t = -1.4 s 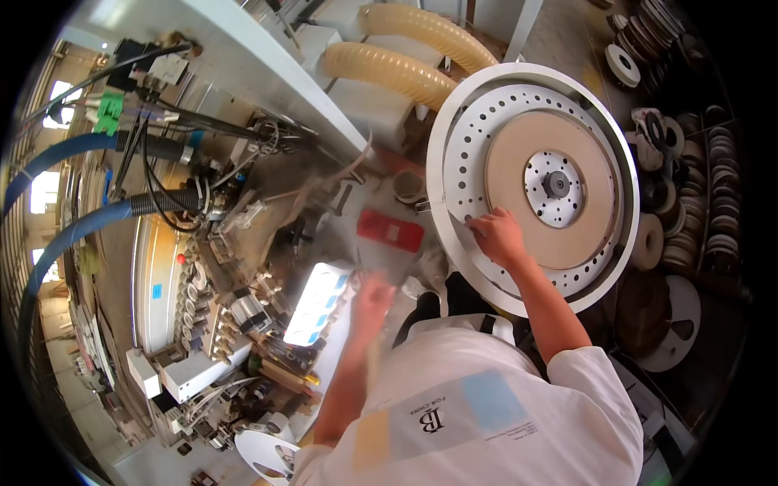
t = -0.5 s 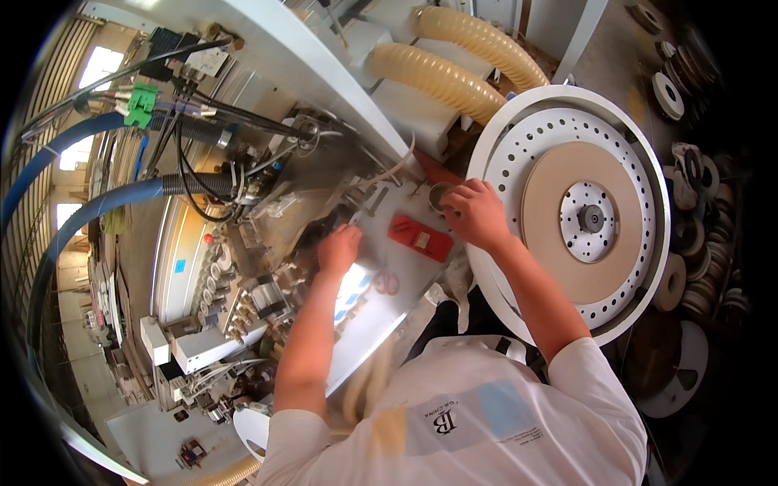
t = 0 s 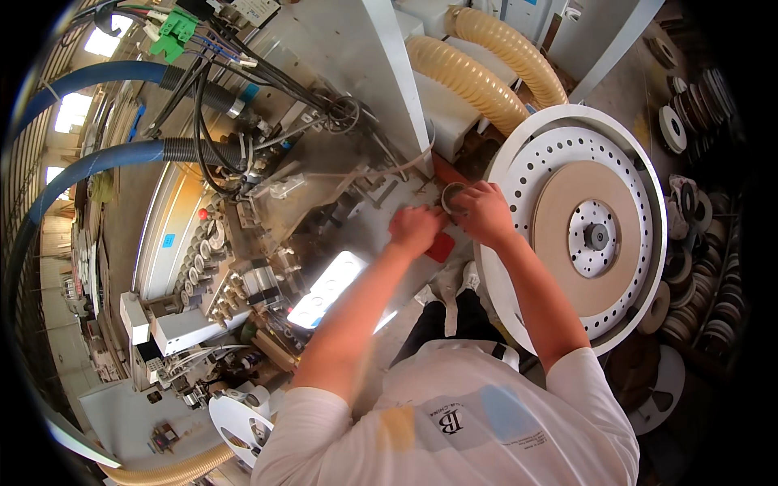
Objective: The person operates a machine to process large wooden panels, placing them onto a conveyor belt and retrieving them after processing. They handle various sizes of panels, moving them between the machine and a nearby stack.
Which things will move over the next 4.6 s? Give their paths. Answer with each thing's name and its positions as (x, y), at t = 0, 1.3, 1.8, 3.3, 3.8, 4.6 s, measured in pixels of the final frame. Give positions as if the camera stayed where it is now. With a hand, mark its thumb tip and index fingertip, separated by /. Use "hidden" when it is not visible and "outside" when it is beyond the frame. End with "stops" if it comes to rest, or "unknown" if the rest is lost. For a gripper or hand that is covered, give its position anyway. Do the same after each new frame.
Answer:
beige edge banding tape: (442, 213) (371, 193) (342, 171) (340, 159) (344, 146) (373, 136)
left hand: (433, 226)/(440, 221) (131, 320)/(108, 323) (259, 260)/(235, 249) stops
right hand: (462, 213)/(457, 206) (372, 203)/(370, 203) (348, 173)/(347, 173) (340, 166)/(340, 156) (349, 155)/(351, 147) (370, 145)/(377, 133)

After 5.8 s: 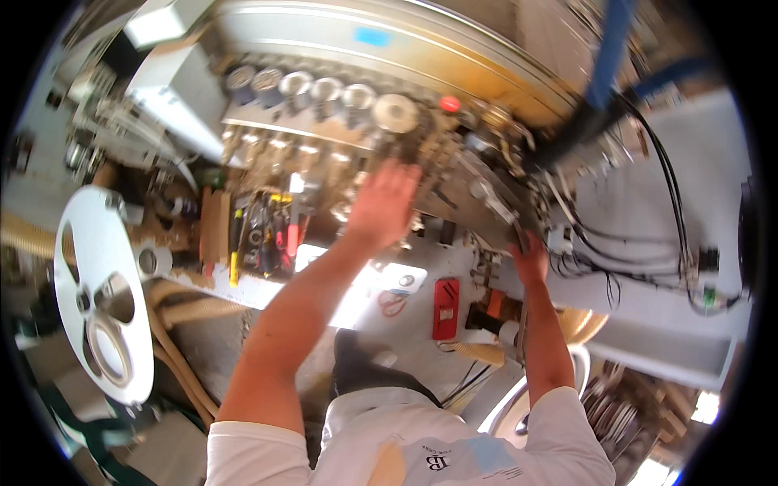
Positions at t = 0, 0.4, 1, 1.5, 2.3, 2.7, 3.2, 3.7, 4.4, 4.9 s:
left hand: (409, 204)/(413, 167) (426, 278)/(439, 265) outside (499, 485)/(499, 483) (547, 407)/(547, 402) (563, 384)/(558, 387) (615, 363)/(612, 361) (617, 336)/(615, 336) (664, 267)/(663, 267) (659, 257)/(658, 259)
right hand: (514, 246)/(526, 237) (434, 447)/(429, 437) outside/(421, 485) outside (509, 459)/(507, 458) (573, 434)/(569, 435) (590, 412)/(588, 412) (615, 371)/(615, 371) (640, 327)/(639, 325) (650, 277)/(649, 275)

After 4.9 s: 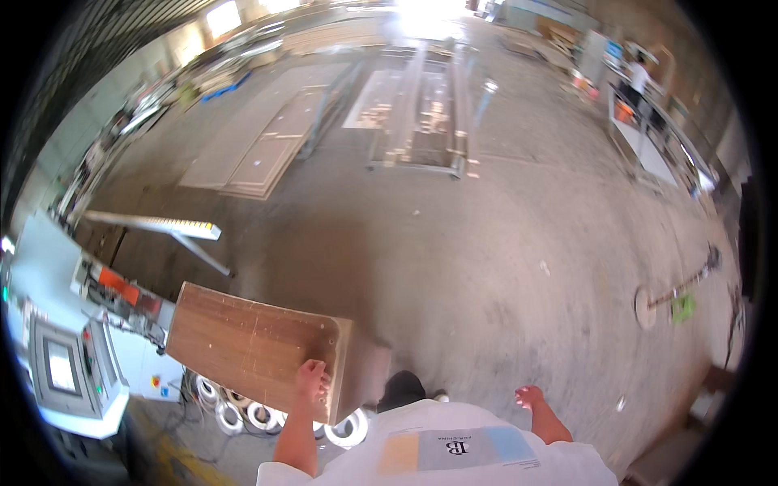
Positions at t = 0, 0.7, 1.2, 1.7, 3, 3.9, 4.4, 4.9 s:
long wide wooden panel: (249, 126) (249, 126) (249, 126) (249, 126) (249, 126) (200, 139) (197, 176) (197, 199)
left hand: (317, 367)/(319, 371) (343, 280)/(346, 277) (301, 303)/(304, 306) (285, 270)/(288, 272) (209, 197)/(213, 199) (191, 186)/(193, 190) (160, 227)/(167, 232) (165, 270)/(176, 278)
right hand: (508, 400)/(506, 396) (436, 267)/(432, 268) (364, 208)/(367, 211) (325, 181)/(325, 185) (278, 184)/(281, 190) (263, 175)/(266, 179) (247, 149)/(250, 157) (245, 152)/(249, 160)

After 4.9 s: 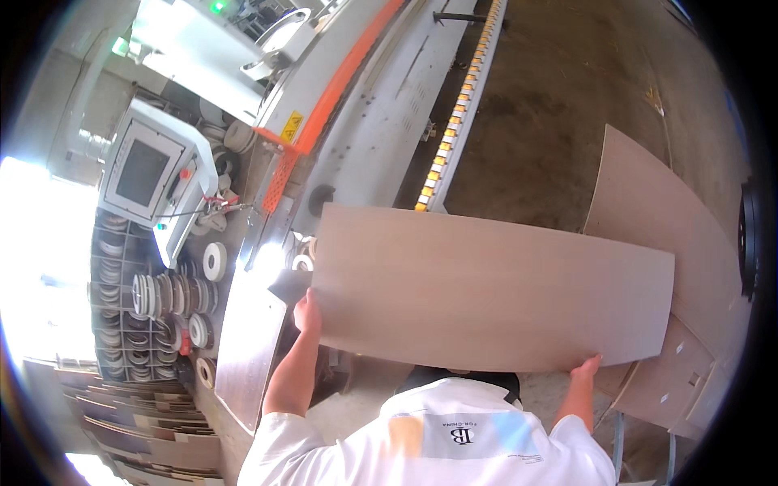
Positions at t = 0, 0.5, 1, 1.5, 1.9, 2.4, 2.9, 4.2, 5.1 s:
long wide wooden panel: (498, 292) (457, 287) (435, 273) (441, 248) (478, 239) (569, 25) stops
long narrow wooden strip: hidden hidden hidden hidden hidden hidden (664, 306) (664, 306) (680, 306)
left hand: (309, 290)/(315, 298) (311, 283)/(299, 267) (305, 272)/(298, 255) (311, 254)/(304, 239) (321, 218)/(317, 206) (371, 225)/(369, 207) (456, 384)/(460, 381) (557, 290)/(555, 292) (604, 276)/(614, 259)
right hand: (600, 352)/(590, 349) (550, 383)/(537, 371) (502, 373)/(488, 367) (518, 350)/(504, 349) (524, 317)/(521, 317) (474, 397)/(480, 397) (481, 426)/(479, 421) (479, 431)/(475, 428) (437, 404)/(428, 403)

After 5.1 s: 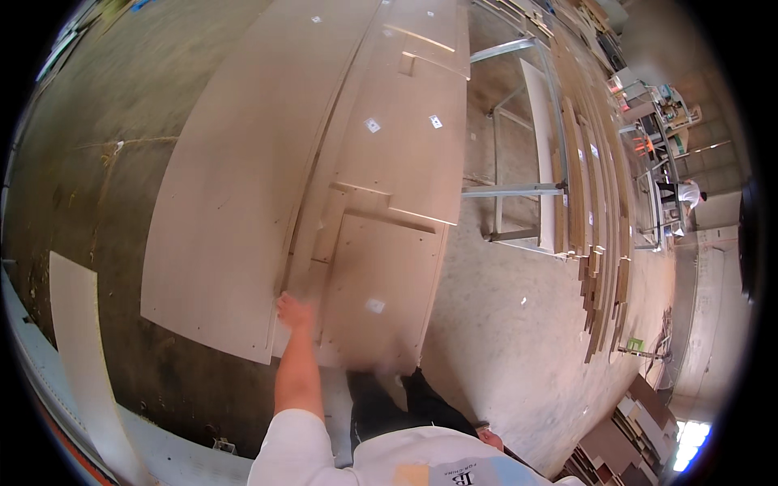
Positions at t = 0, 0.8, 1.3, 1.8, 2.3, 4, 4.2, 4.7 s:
long narrow wooden strip: (322, 164) (366, 160) (509, 291) (535, 358) (597, 343) (631, 241) (630, 242) (633, 201)
left hand: (307, 307)/(284, 294) (316, 397)/(309, 372) (494, 434)/(484, 432) (521, 355)/(522, 354) (583, 371)/(583, 367) (597, 362)/(591, 356) (594, 371)/(588, 364) (522, 398)/(517, 395)
right hand: (478, 434)/(479, 437) (457, 404)/(457, 403) (492, 410)/(488, 401) (548, 477)/(552, 468) (566, 452)/(575, 445) (619, 321)/(621, 319) (616, 323)/(619, 319) (620, 329)/(623, 322)

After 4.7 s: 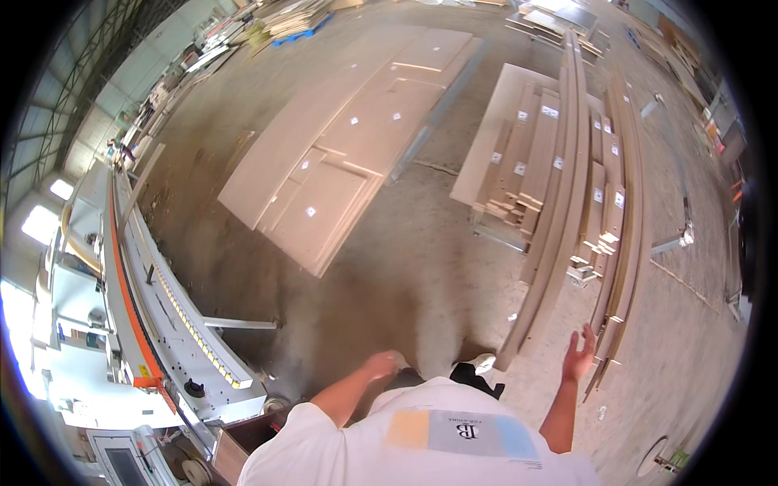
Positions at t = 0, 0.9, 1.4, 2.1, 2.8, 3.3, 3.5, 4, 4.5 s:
small labeled wooden panel: (434, 50) (434, 50) (434, 50) (434, 50) (434, 50) (434, 50) (434, 50) (434, 50) (423, 62)
left hand: (396, 363)/(397, 361) (315, 367)/(318, 366) (263, 330)/(268, 331) (269, 271)/(273, 272) (314, 249)/(319, 251) (347, 184)/(349, 190) (364, 154)/(364, 157) (379, 121)/(370, 118) (379, 122)/(370, 119)
right hand: (576, 336)/(586, 327) (403, 328)/(410, 333) (336, 283)/(349, 290) (365, 291)/(374, 298) (390, 225)/(396, 230) (399, 150)/(403, 156) (408, 131)/(411, 137) (437, 82)/(441, 85) (439, 73)/(444, 71)

